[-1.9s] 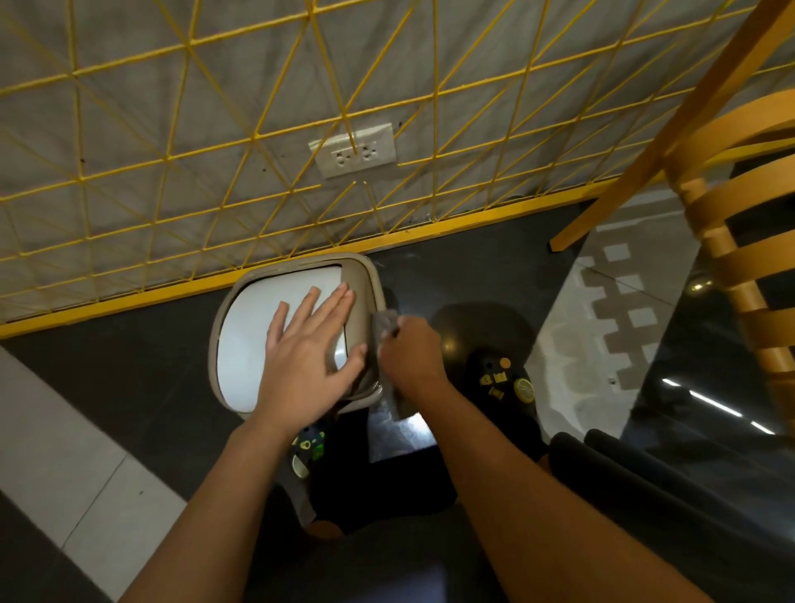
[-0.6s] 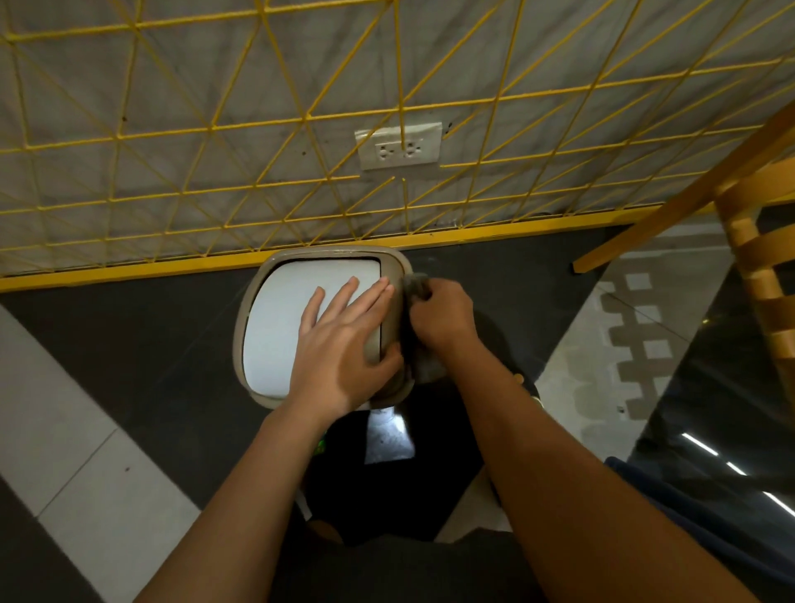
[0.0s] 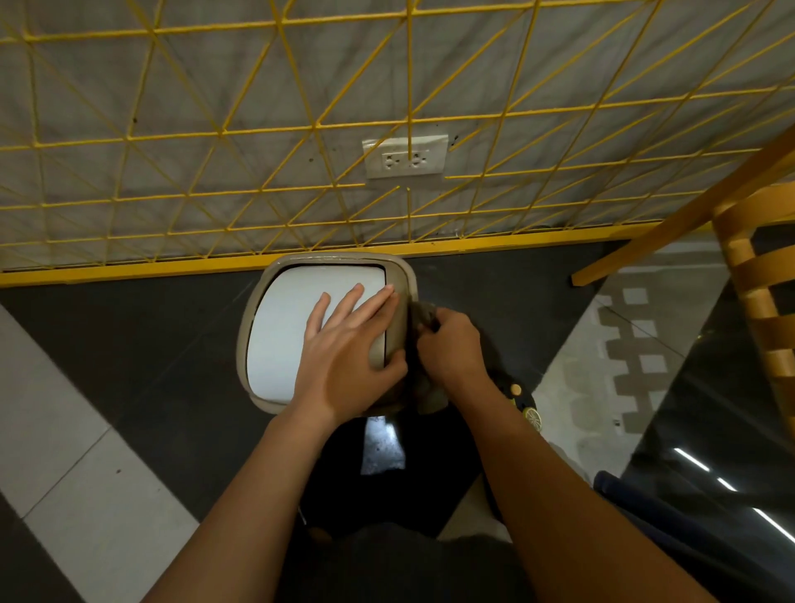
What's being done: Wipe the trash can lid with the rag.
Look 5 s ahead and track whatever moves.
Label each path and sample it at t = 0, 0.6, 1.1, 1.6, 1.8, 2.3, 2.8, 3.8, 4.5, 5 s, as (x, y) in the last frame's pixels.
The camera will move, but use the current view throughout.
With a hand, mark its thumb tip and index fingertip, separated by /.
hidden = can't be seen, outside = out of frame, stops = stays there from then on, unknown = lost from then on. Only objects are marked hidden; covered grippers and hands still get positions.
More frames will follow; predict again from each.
gray rag: (422, 348) (421, 364) (418, 321) (418, 335) (413, 369) (396, 406) (454, 384) (421, 383) (435, 372) (465, 369)
small beige trash can with white swing lid: (327, 333) (326, 334) (325, 335) (327, 336) (331, 335) (322, 332) (321, 336) (352, 356) stops
left hand: (403, 348)/(397, 291) (403, 348)/(396, 291) (400, 348)/(393, 295) (396, 335)/(394, 282) (385, 323)/(392, 281) (367, 300)/(362, 258) (396, 333)/(379, 282) (411, 402)/(410, 371) (408, 397)/(403, 332) (414, 400)/(401, 326)
right hand: (428, 328)/(416, 324) (426, 339)/(416, 338) (422, 303)/(414, 288) (420, 322)/(412, 302) (423, 377)/(410, 349) (406, 383)/(392, 362) (475, 354)/(458, 338) (461, 371)/(446, 360) (445, 394)/(436, 352) (464, 364)/(465, 345)

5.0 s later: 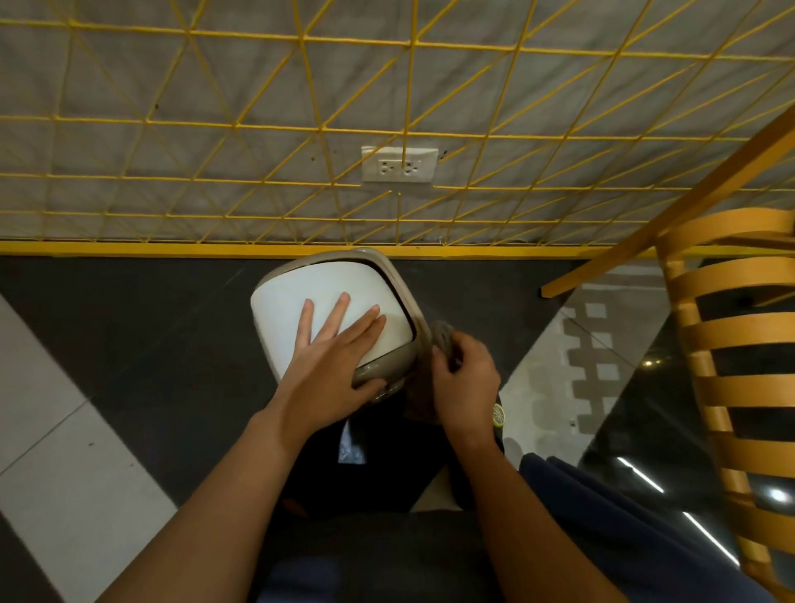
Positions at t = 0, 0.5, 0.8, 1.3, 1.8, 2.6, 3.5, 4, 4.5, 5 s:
gray rag: (439, 352) (419, 317) (427, 337) (429, 353) (427, 362) (425, 374) (418, 384) (425, 385) (423, 388) (384, 289)
left hand: (392, 373)/(385, 309) (390, 366)/(375, 317) (391, 365)/(373, 317) (389, 366)/(372, 322) (387, 371)/(375, 316) (386, 378)/(378, 325) (397, 361)/(394, 298) (381, 380)/(385, 337) (353, 305)/(314, 255) (311, 297)/(286, 261)
right hand: (438, 347)/(440, 331) (410, 327)/(413, 318) (429, 353)/(423, 329) (439, 362)/(429, 354) (436, 375)/(426, 361) (424, 393)/(426, 367) (415, 424)/(412, 390) (432, 396)/(418, 384) (431, 361)/(419, 352) (385, 298)/(392, 281)

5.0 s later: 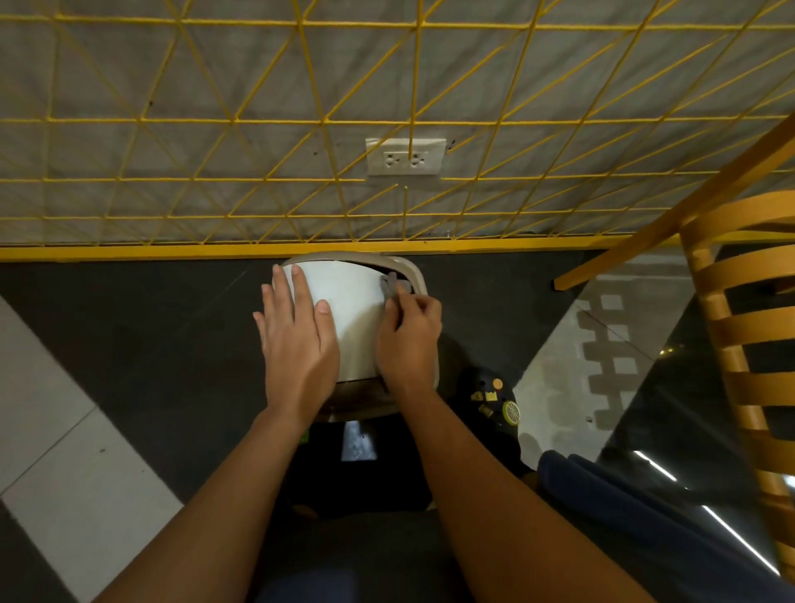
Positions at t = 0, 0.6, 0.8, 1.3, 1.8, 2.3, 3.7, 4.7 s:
gray rag: (394, 288) (380, 284) (396, 306) (428, 328) (434, 322) (417, 372) (481, 357) (347, 335)
small beige trash can with white swing lid: (353, 332) (352, 330) (351, 329) (347, 332) (349, 333) (352, 330) (392, 322) (394, 321)
left hand: (318, 300)/(292, 262) (310, 297)/(290, 257) (339, 300)/(302, 255) (361, 305)/(359, 258) (357, 304)/(354, 260) (358, 307)/(353, 264) (315, 285)/(298, 262) (303, 278)/(337, 254)
right hand: (396, 297)/(402, 280) (378, 299)/(381, 275) (397, 320)/(400, 297) (431, 341)/(431, 319) (440, 334)/(441, 316) (424, 395)/(418, 370) (481, 325)/(471, 312) (377, 363)/(343, 325)

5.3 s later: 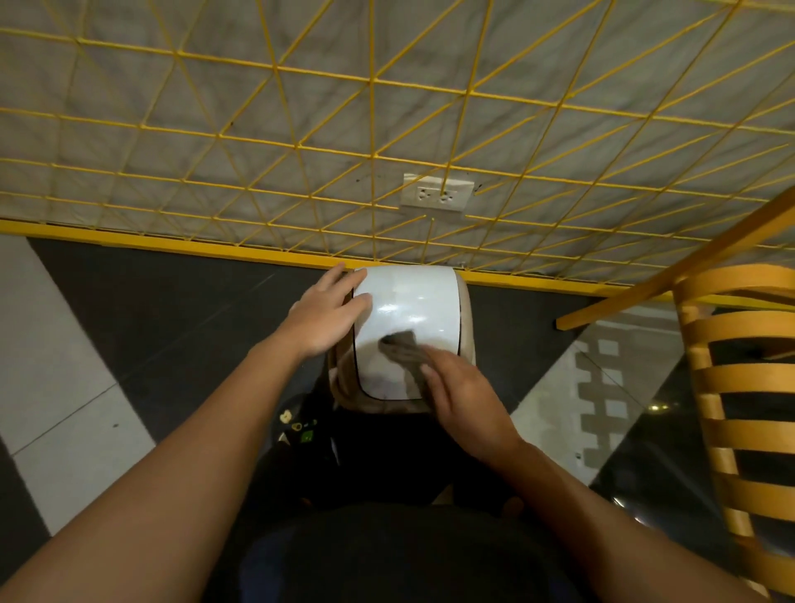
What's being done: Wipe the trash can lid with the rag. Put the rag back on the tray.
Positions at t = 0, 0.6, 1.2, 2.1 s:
gray rag: (405, 353) (655, 440) hidden outside
small beige trash can with white swing lid: (402, 337) (378, 310) stops
left hand: (368, 287)/(368, 263) (672, 371)/(667, 366) unknown
right hand: (423, 361)/(411, 341) (681, 408)/(655, 365) unknown

